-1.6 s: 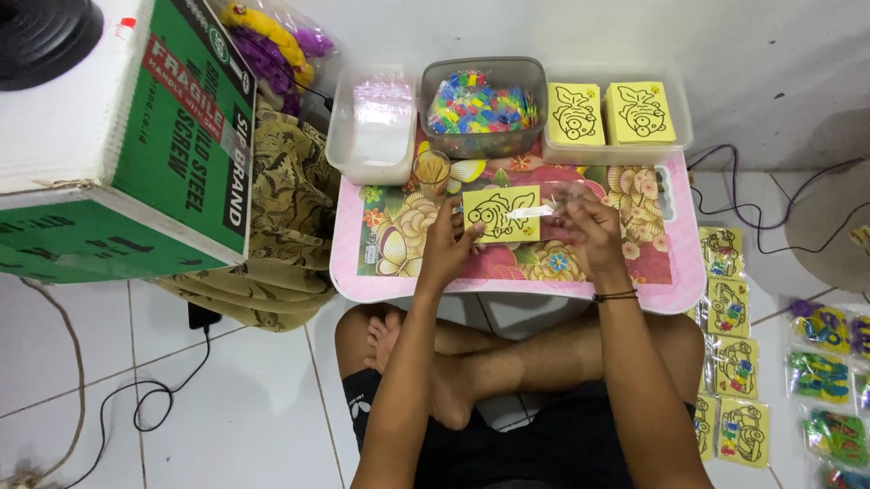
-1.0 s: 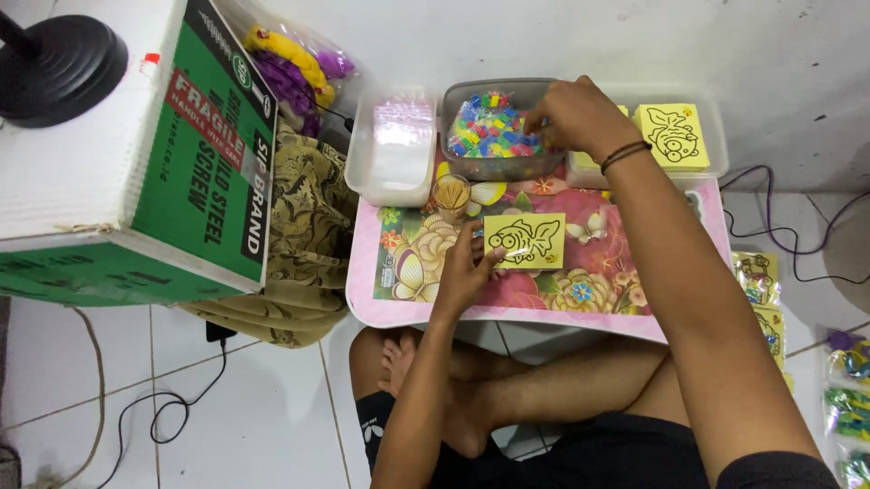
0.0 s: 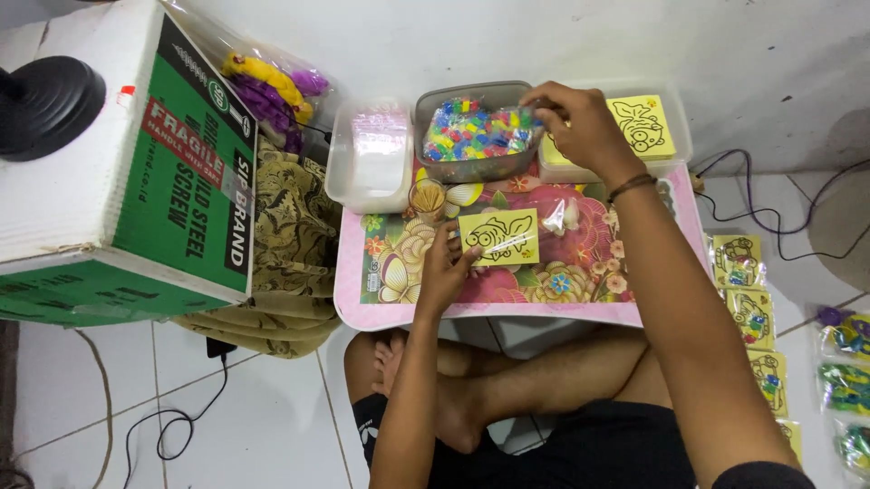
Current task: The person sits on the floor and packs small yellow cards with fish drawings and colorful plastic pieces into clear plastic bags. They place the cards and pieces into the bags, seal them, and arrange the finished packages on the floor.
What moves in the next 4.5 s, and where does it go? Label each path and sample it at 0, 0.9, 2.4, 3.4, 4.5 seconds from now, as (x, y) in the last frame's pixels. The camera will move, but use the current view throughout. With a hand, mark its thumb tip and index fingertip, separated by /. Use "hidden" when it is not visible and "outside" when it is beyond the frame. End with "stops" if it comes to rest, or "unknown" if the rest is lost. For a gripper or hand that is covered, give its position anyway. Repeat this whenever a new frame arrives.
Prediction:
yellow fish card in clear bag: (500, 238) (497, 242) (496, 240) (498, 242) (534, 256)
small packet of colorful pieces: (523, 118) (561, 235) (515, 231) (503, 235) (543, 271)
left hand: (480, 251)/(465, 224) (474, 250)/(464, 224) (474, 255)/(481, 234) (478, 257)/(484, 238) (481, 246)/(469, 210)
right hand: (541, 115)/(524, 105) (570, 241)/(573, 230) (510, 241)/(515, 224) (516, 238)/(524, 232) (562, 220)/(603, 179)

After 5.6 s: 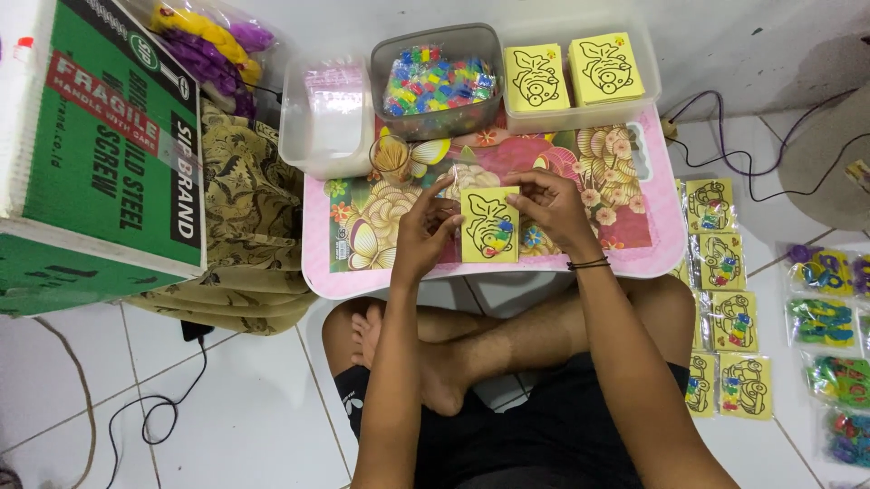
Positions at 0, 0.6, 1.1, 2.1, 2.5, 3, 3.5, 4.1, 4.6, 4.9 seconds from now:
small packet of colorful pieces: (498, 236) (496, 237) (504, 231) (496, 226) (501, 225) (501, 228) (498, 229) (504, 224) stops
right hand: (505, 202)/(505, 182) (503, 203)/(505, 181) (515, 189)/(522, 193) (514, 194)/(514, 188) (515, 190)/(517, 191) (513, 192)/(514, 192) (513, 196)/(519, 177) (515, 189)/(523, 172) stops

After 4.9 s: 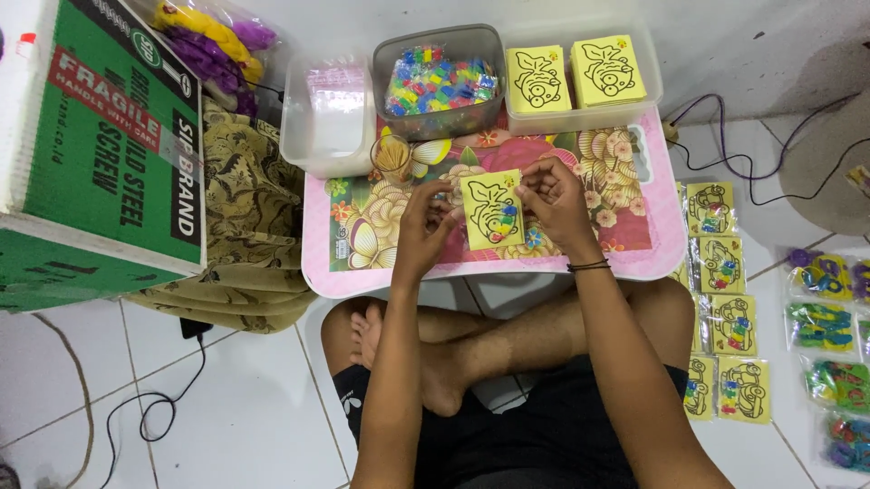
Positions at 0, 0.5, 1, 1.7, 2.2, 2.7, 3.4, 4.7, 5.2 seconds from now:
yellow fish card in clear bag: (493, 209) (492, 210) (492, 209) (493, 207) (491, 205) (490, 206) (495, 197) (569, 184) (742, 209)
small packet of colorful pieces: (503, 221) (502, 222) (503, 221) (503, 219) (502, 218) (502, 218) (504, 211) (575, 198) (745, 228)
left hand: (460, 210)/(453, 190) (466, 217)/(460, 181) (464, 217)/(451, 175) (466, 219)/(467, 194) (454, 214)/(460, 189) (455, 213)/(461, 190) (461, 212)/(465, 199) (459, 210)/(469, 209) (457, 208)/(463, 204)
right hand: (518, 187)/(526, 172) (517, 188)/(526, 172) (517, 188)/(525, 173) (519, 186)/(528, 175) (520, 184)/(526, 169) (515, 192)/(528, 154) (517, 185)/(517, 175) (590, 174)/(591, 161) (772, 210)/(781, 194)

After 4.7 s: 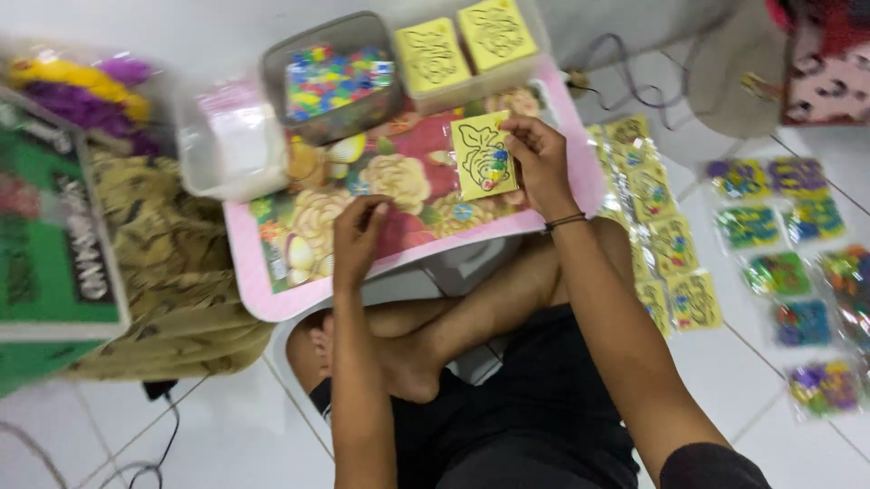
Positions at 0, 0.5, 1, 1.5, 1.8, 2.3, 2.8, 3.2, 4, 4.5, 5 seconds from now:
yellow fish card in clear bag: (484, 155) (651, 142) (666, 187) (654, 192) (651, 191) (645, 190) (644, 186) (652, 195) stops
small packet of colorful pieces: (495, 167) (650, 162) (664, 205) hidden hidden hidden hidden hidden hidden hidden hidden
empty clear plastic bag: hidden hidden hidden hidden hidden hidden hidden hidden hidden (226, 129) (253, 127)
right hand: (503, 141)/(500, 128) (677, 136)/(681, 119) (672, 182)/(688, 163) (660, 190)/(665, 173) (659, 189)/(662, 175) (636, 198)/(646, 179) (637, 192)/(644, 189) (658, 151)/(658, 143) (374, 105)/(363, 99) (249, 141)/(248, 143) (277, 161)/(277, 153)

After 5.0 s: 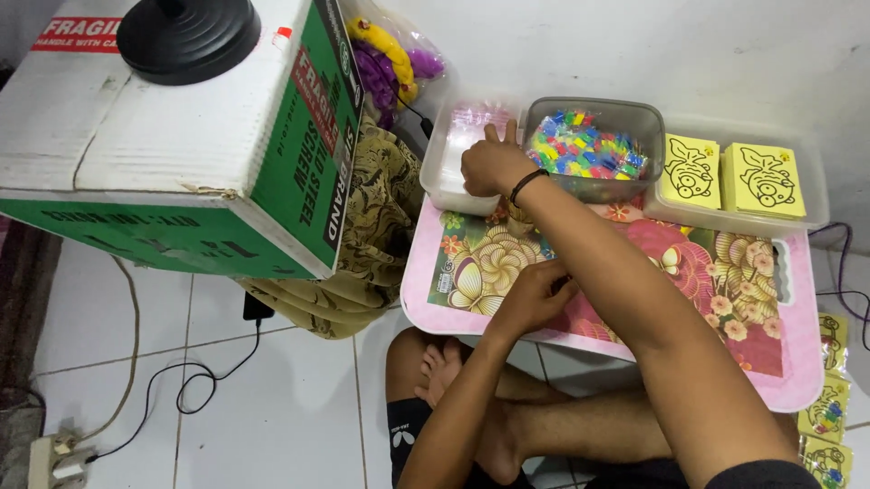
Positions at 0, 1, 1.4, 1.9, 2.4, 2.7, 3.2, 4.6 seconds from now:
empty clear plastic bag: (474, 147) (659, 232) (592, 293) (599, 285) (601, 285) (601, 286) (604, 283) (596, 290)
left hand: (579, 286)/(577, 287) (570, 271)/(579, 274) (565, 272)/(576, 281) (577, 281)/(572, 288) (581, 286)/(577, 283) (582, 287)/(583, 278) (581, 292)/(582, 273) (592, 290)/(592, 270)
right hand: (477, 183)/(477, 175) (687, 227)/(664, 217) (635, 283)/(622, 293) (623, 276)/(646, 232) (625, 280)/(645, 243) (622, 282)/(642, 246) (633, 271)/(647, 244) (616, 289)/(615, 263)

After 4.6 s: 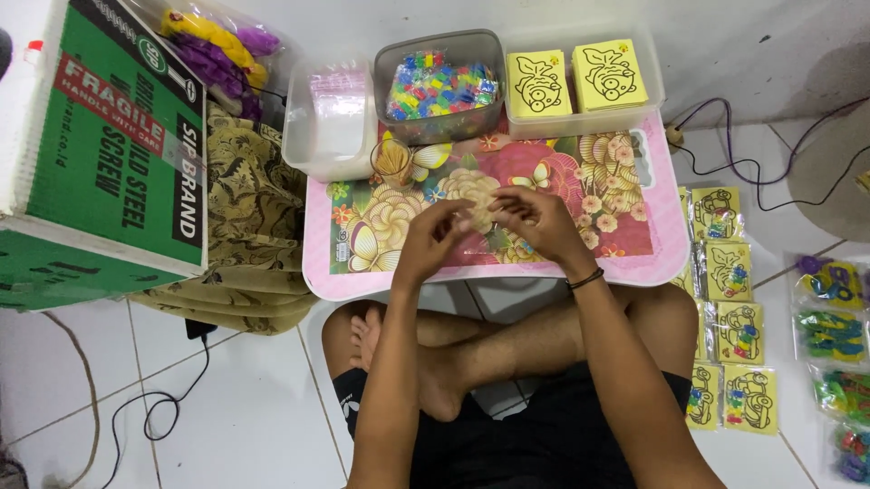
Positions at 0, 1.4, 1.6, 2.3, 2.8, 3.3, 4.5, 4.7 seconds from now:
left hand: (473, 224)/(472, 206) (470, 229)/(469, 232) (467, 223)/(470, 224) (466, 225)/(465, 225) (469, 228)/(464, 226) stops
right hand: (496, 218)/(494, 195) (511, 198)/(508, 200) (511, 202)/(509, 200) (511, 204)/(507, 198) (507, 207)/(507, 201) (519, 190)/(513, 189) (552, 119)/(543, 93) (551, 102)/(539, 98)

